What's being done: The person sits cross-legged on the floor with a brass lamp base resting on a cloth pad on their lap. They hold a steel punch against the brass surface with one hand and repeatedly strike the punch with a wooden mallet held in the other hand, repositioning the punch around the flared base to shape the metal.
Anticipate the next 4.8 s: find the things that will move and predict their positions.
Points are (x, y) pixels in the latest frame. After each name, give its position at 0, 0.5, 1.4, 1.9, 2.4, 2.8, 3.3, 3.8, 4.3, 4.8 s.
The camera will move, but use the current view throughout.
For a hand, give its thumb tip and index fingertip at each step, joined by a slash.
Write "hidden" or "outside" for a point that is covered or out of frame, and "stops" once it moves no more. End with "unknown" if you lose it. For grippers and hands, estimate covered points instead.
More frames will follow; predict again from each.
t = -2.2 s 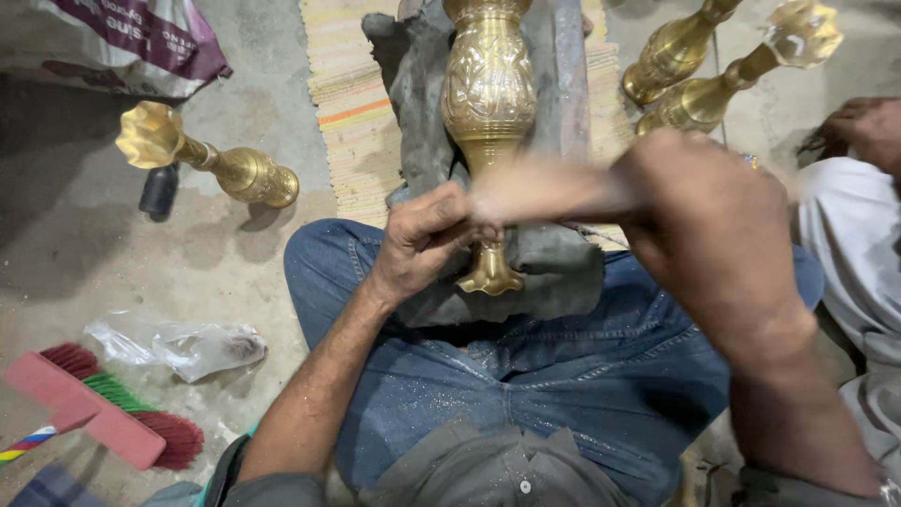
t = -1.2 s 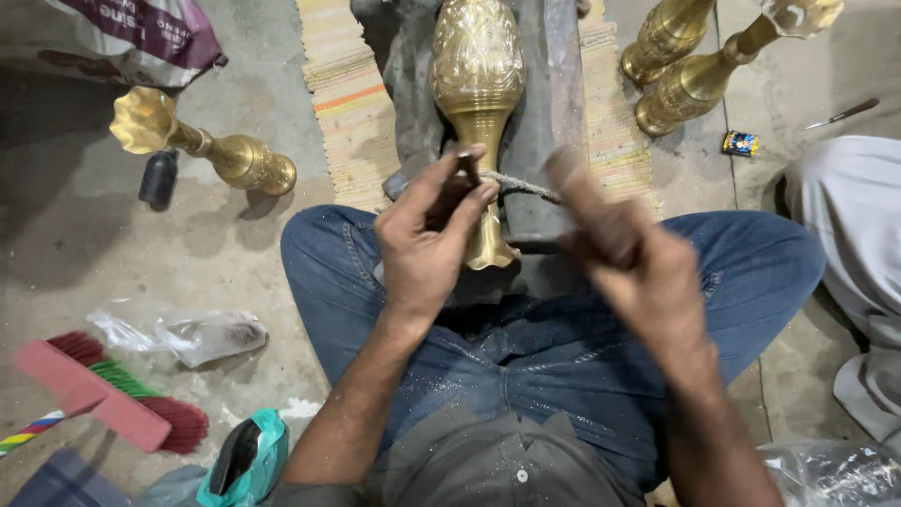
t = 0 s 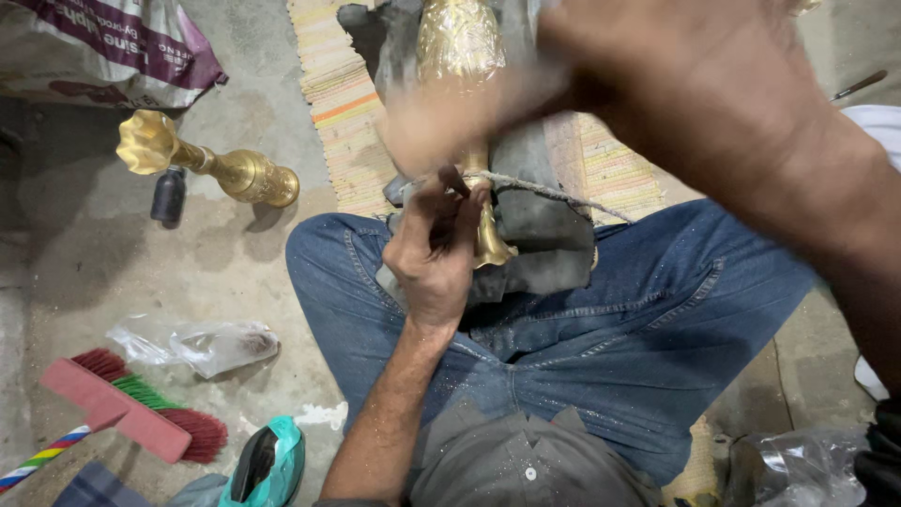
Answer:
wooden block mallet: (528, 96) (534, 90) (548, 65) (544, 50) (546, 51) (532, 80) (570, 42) (585, 53) (549, 78) (541, 67)
steel punch: (456, 183) (456, 182) (460, 184) (459, 179) (459, 173) (461, 170) (469, 166) (476, 161) (476, 164) (471, 174)
left hand: (477, 195)/(450, 174) (480, 199)/(452, 173) (480, 199)/(456, 171) (482, 200)/(457, 168) (479, 194)/(453, 158) (484, 192)/(457, 158) (487, 192)/(462, 153) (494, 190)/(465, 149) (497, 194)/(468, 147) (489, 200)/(465, 161)
right hand: (572, 78)/(576, 40) (577, 85)/(579, 44) (573, 84)/(579, 44) (580, 89)/(572, 32) (576, 92)/(586, 61) (580, 91)/(595, 68) (580, 93)/(584, 46) (585, 78)/(608, 78) (594, 93)/(606, 71) (568, 63)/(584, 39)

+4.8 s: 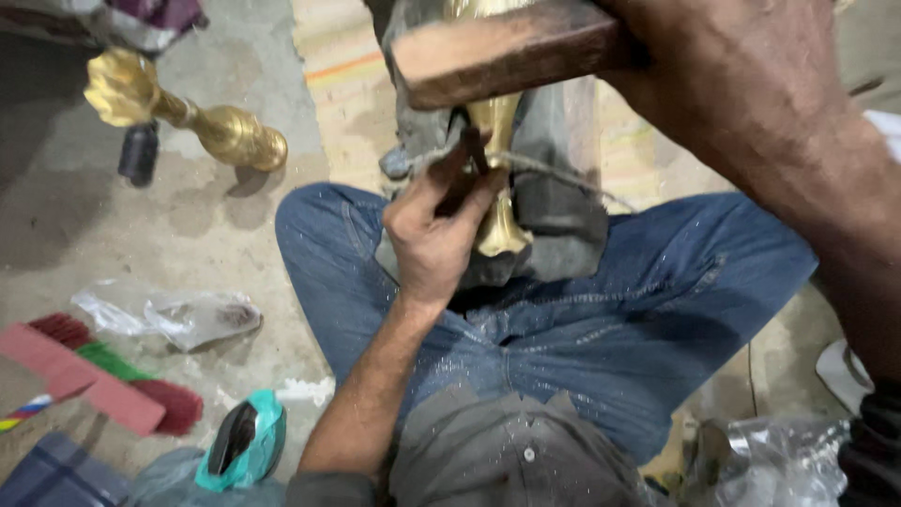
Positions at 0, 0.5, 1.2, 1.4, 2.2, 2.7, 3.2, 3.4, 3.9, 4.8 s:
wooden block mallet: (563, 42) (548, 83) (608, 25) (600, 27) (590, 78) (584, 66) (574, 47) (572, 70) (574, 63) (573, 78)
left hand: (494, 180)/(473, 137) (496, 180)/(475, 148) (489, 185)/(468, 141) (489, 186)/(471, 142) (504, 178)/(487, 145) (502, 180)/(491, 152) (501, 184)/(497, 159) stops
right hand: (592, 41)/(612, 16) (593, 39)/(608, 48) (603, 78)/(618, 43) (593, 70)/(610, 51) (614, 86)/(625, 62) (619, 71)/(624, 47) (587, 70)/(615, 51) (600, 79)/(613, 54) (594, 75)/(621, 51) (593, 83)/(624, 78)

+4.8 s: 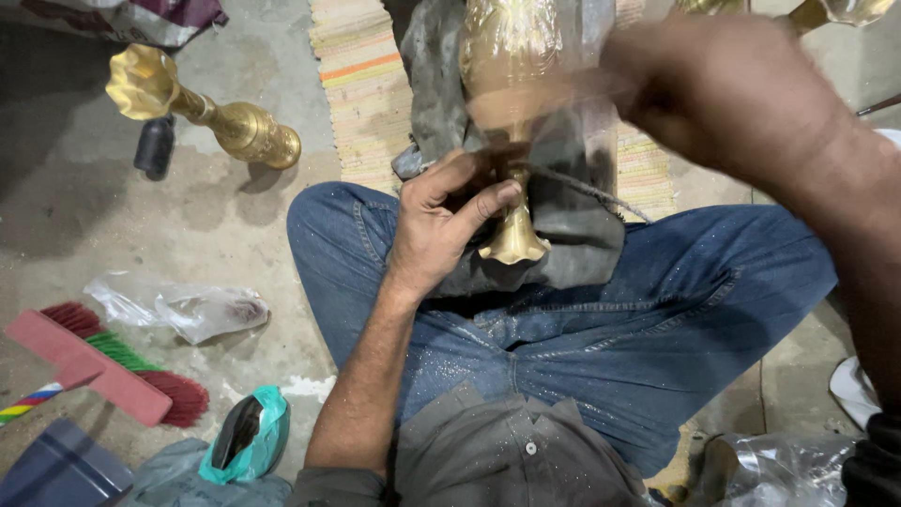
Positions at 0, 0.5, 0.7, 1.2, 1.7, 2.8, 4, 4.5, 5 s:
wooden block mallet: (591, 85) (615, 105) (648, 63) (606, 114) (546, 285) (631, 81) (610, 100) (587, 107) (594, 94)
steel punch: (500, 161) (501, 169) (501, 163) (499, 179) (358, 187) (497, 162) (488, 167) (482, 171) (482, 163)
left hand: (514, 195)/(512, 167) (514, 201)/(516, 167) (511, 203)/(514, 160) (503, 202)/(505, 177) (371, 187)/(354, 157) (514, 181)/(493, 146) (502, 185)/(478, 162) (498, 185)/(473, 143) (499, 184)/(476, 154)
right hand: (611, 90)/(643, 86) (628, 102)/(655, 102) (631, 103)/(666, 88) (634, 114)/(650, 90) (543, 289)/(533, 249) (640, 96)/(651, 53) (677, 94)/(684, 85) (657, 81)/(663, 69) (643, 104)/(661, 74)

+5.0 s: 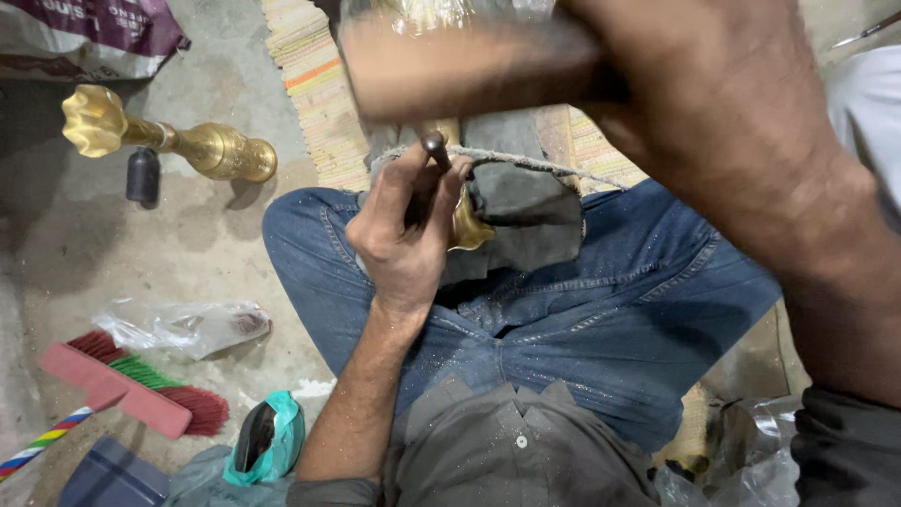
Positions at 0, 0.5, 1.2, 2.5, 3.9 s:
wooden block mallet: (528, 65) (519, 35) (514, 45) (509, 38) (521, 66)
right hand: (582, 67)/(593, 33) (573, 53)/(574, 17) (558, 72)/(569, 16) (591, 59)/(599, 32) (568, 60)/(590, 38)

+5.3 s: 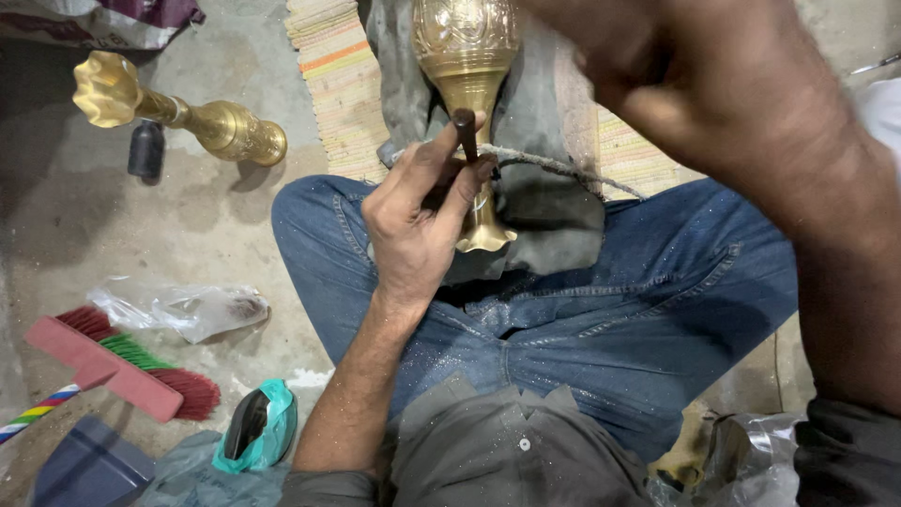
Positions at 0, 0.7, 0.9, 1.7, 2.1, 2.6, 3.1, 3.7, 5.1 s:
wooden block mallet: (598, 28) (644, 18) (670, 11) (609, 57) outside (679, 15) (609, 36) (595, 43) (542, 254)
steel punch: (467, 137) (480, 125) (484, 123) (489, 126) (488, 119) (484, 118) (482, 120) (476, 123) (443, 136)
left hand: (477, 169)/(459, 122) (495, 165)/(472, 117) (501, 164)/(475, 116) (499, 161)/(484, 115) (500, 165)/(488, 113) (498, 164)/(488, 113) (493, 165)/(479, 123) (491, 164)/(481, 113) (467, 166)/(444, 114)
right hand: (602, 77)/(634, 49) (613, 75)/(653, 51) (614, 75)/(632, 21) (641, 64)/(655, 40) (629, 76)/(643, 70) (628, 55)/(640, 64) (633, 79)/(649, 36) (624, 73)/(649, 47) (544, 277)/(542, 221)

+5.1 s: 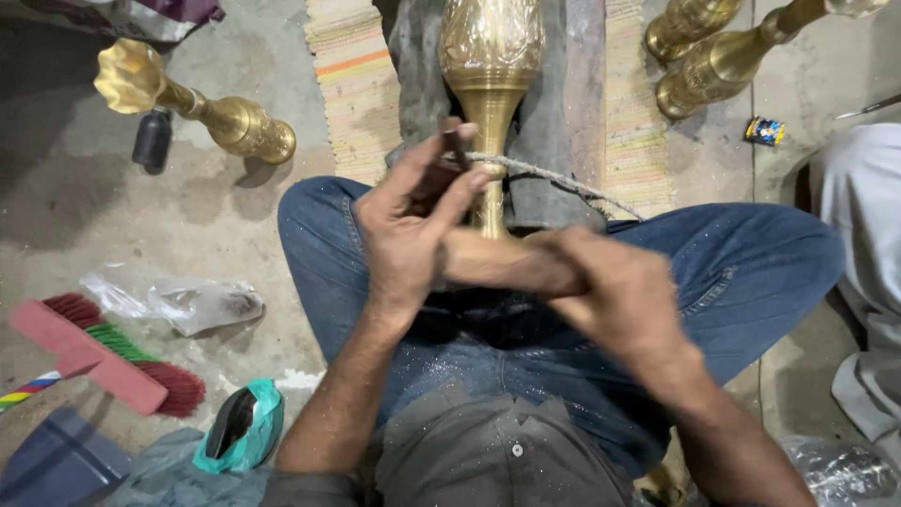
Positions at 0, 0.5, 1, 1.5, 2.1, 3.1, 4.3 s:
wooden block mallet: (542, 268) (601, 111) (668, 63) (663, 75) (611, 103) (611, 115) (653, 82)
steel punch: (456, 146) (499, 161) (499, 152) (499, 149) (504, 152) (506, 155) (517, 145)
left hand: (477, 177)/(458, 126) (503, 185)/(490, 147) (507, 185)/(495, 135) (503, 184)/(487, 135) (509, 185)/(499, 139) (511, 187)/(499, 151) (514, 185)/(511, 141)
right hand: (542, 290)/(545, 235) (619, 134)/(629, 76) (635, 98)/(657, 73) (635, 110)/(659, 88) (623, 118)/(654, 99) (618, 123)/(644, 96) (643, 108)/(678, 93)

